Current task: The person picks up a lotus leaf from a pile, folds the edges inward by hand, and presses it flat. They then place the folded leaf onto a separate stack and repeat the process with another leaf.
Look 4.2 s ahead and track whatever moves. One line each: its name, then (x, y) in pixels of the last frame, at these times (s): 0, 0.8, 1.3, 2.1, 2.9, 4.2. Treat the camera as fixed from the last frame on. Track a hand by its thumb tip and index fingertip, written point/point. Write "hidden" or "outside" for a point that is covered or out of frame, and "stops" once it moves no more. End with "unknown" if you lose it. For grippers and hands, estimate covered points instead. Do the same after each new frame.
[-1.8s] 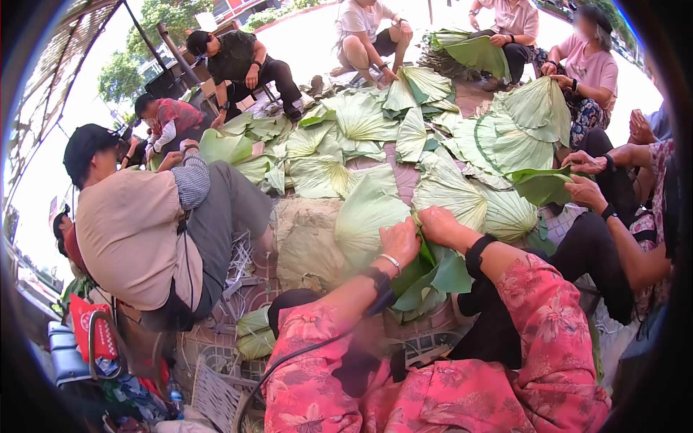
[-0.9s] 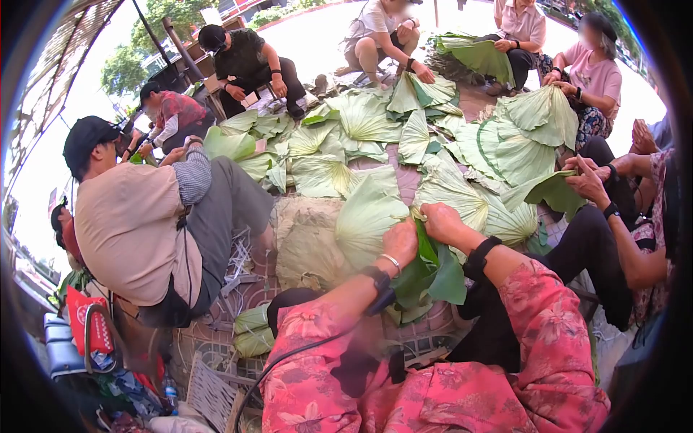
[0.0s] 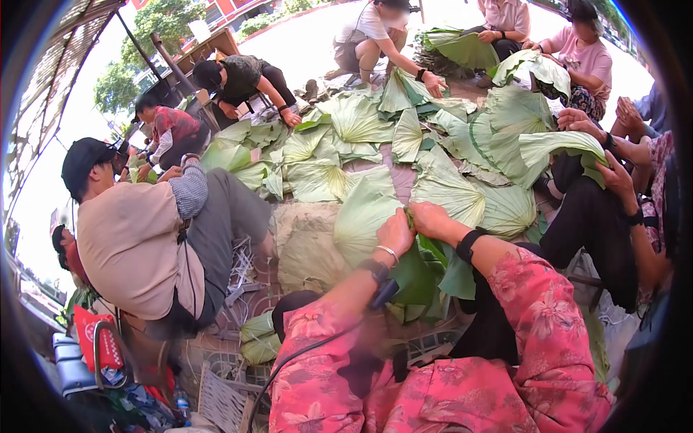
left hand: (409, 228)/(402, 216) (405, 222)/(407, 219) (407, 221)/(405, 221) (410, 225)/(405, 228) (412, 230)/(409, 231) (409, 226)/(413, 222)

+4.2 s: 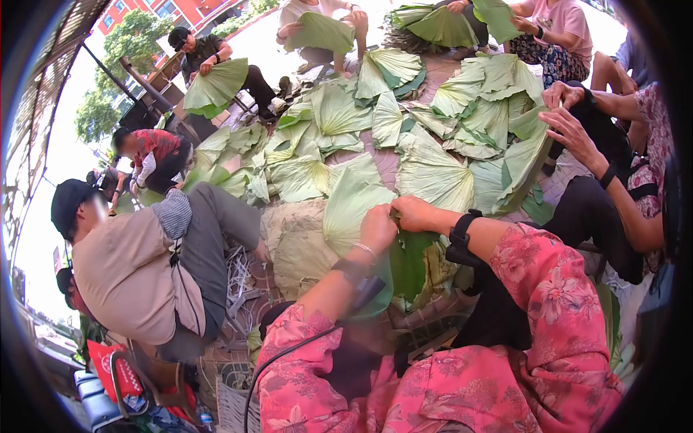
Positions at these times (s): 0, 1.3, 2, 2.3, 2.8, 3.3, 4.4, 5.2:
green lotus leaf: (390, 245) (388, 239) (387, 227) (390, 242) (427, 221) (570, 284) (545, 315) (545, 315)
left hand: (391, 218)/(395, 213) (361, 207)/(354, 205) (383, 190)/(387, 188) (388, 205)/(394, 196) (395, 189)/(384, 167) (397, 205)/(394, 187) (310, 173)/(309, 165) (309, 188)/(308, 179)
right hand: (399, 221)/(396, 214) (416, 205)/(413, 194) (395, 199)/(372, 180) (401, 207)/(382, 186) (493, 169)/(492, 144) (594, 257)/(599, 243) (508, 198)/(503, 196) (388, 267)/(391, 267)

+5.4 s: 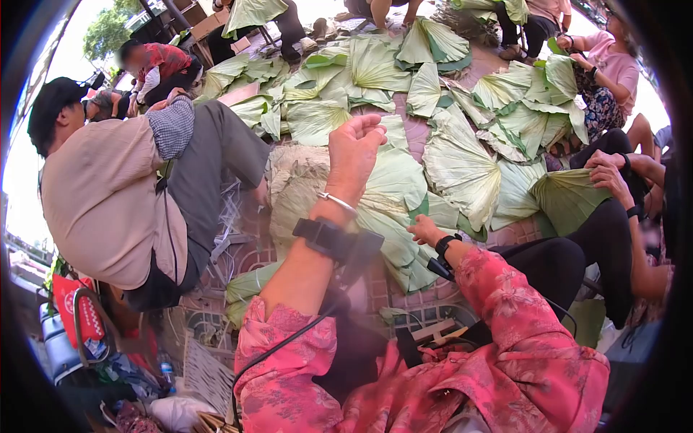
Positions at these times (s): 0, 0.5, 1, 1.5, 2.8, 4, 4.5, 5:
green lotus leaf: (388, 197) (388, 197) (379, 170) (427, 151) (433, 170) (432, 194) (428, 202) (416, 205)
left hand: (382, 130)/(380, 119) (375, 127)/(375, 117) (365, 125)/(363, 116) (423, 122)/(427, 121) (408, 97)/(414, 108) (428, 112)/(427, 110) (428, 118)/(426, 111) (415, 123)/(412, 116)
right hand: (406, 229)/(416, 218) (397, 250)/(405, 250) (404, 171)/(405, 176) (453, 118)/(448, 126) (473, 123)/(470, 130) (452, 119)/(449, 109) (438, 128)/(436, 112) (431, 125)/(432, 125)

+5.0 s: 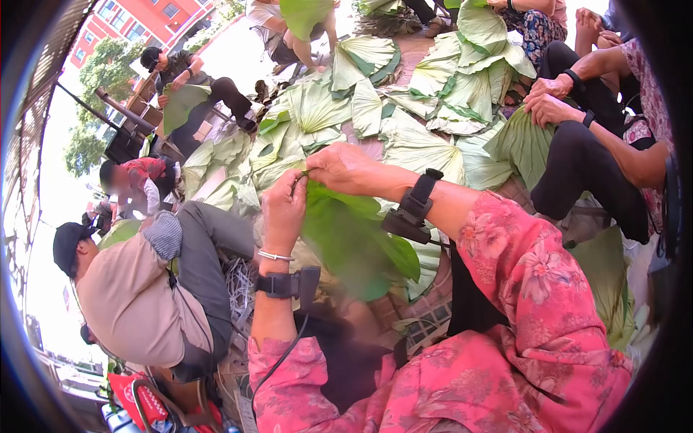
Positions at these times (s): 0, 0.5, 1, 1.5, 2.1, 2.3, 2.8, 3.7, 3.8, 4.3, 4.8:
green lotus leaf: (355, 233) (356, 230) (354, 240) (359, 234) (365, 235) (366, 235) (365, 241) (363, 246) (362, 246) (367, 246) (368, 249)
left hand: (304, 178)/(301, 173) (304, 173)/(303, 171) (321, 195)/(316, 185) (319, 187)/(313, 184) (324, 187)/(319, 185) (319, 189)/(317, 187) (327, 194)/(324, 187) (332, 202)/(328, 195) (331, 206)/(330, 200) stops
right hand: (316, 174)/(320, 172) (315, 171)/(318, 177) (326, 190)/(326, 185) (323, 188)/(324, 178) (342, 191)/(341, 189) (347, 182)/(341, 182) (339, 195)/(337, 190) (340, 198)/(343, 193) (343, 197)/(343, 193) stops

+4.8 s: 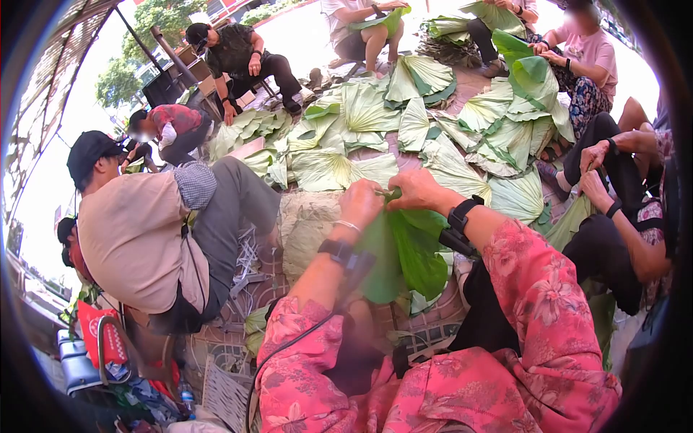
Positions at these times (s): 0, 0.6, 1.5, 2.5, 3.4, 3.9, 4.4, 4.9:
green lotus leaf: (401, 249) (403, 250) (404, 251) (408, 257) (419, 262) (423, 263) (420, 263) (401, 237)
left hand: (379, 199)/(382, 194) (386, 198)/(386, 195) (388, 201)/(388, 199) (381, 213)/(384, 207) (398, 205)/(394, 207) (401, 207)/(395, 211) (406, 213)/(398, 216) (402, 218)/(397, 223)
right hand: (395, 199)/(396, 192) (404, 200)/(399, 196) (402, 200)/(402, 197) (391, 208)/(389, 206) (405, 201)/(404, 198) (410, 201)/(410, 199) (407, 204)/(408, 202) (400, 197)/(398, 195)

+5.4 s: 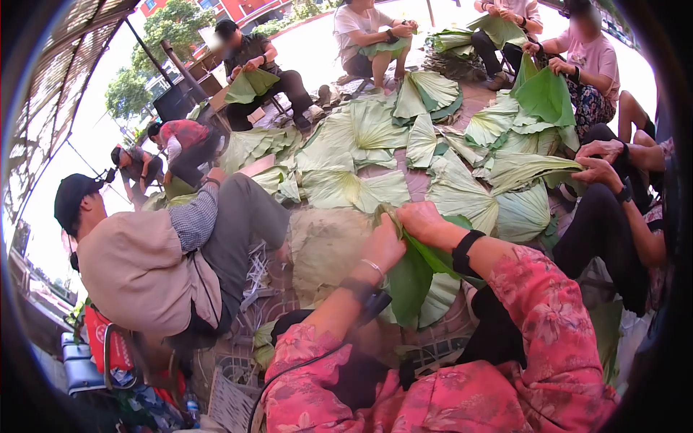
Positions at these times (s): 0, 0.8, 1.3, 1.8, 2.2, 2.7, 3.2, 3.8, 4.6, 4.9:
green lotus leaf: (417, 265) (423, 269) (423, 258) (412, 212) (407, 223) (388, 269) (398, 262) (402, 249) stops
left hand: (401, 238)/(389, 226) (399, 232)/(399, 225) (410, 225)/(405, 217) (351, 223)/(339, 198) (323, 209)/(317, 212) (371, 218)/(359, 223) (398, 203)/(396, 205) (382, 204)/(384, 196) (393, 200)/(394, 189) (392, 199)/(391, 194)
right hand: (406, 220)/(405, 218) (408, 217)/(410, 218) (411, 206)/(413, 207) (436, 175)/(431, 175) (449, 174)/(444, 174) (405, 215)/(401, 203) (397, 221)/(390, 198) (415, 201)/(401, 197) (400, 197)/(400, 187) (401, 200)/(404, 196)

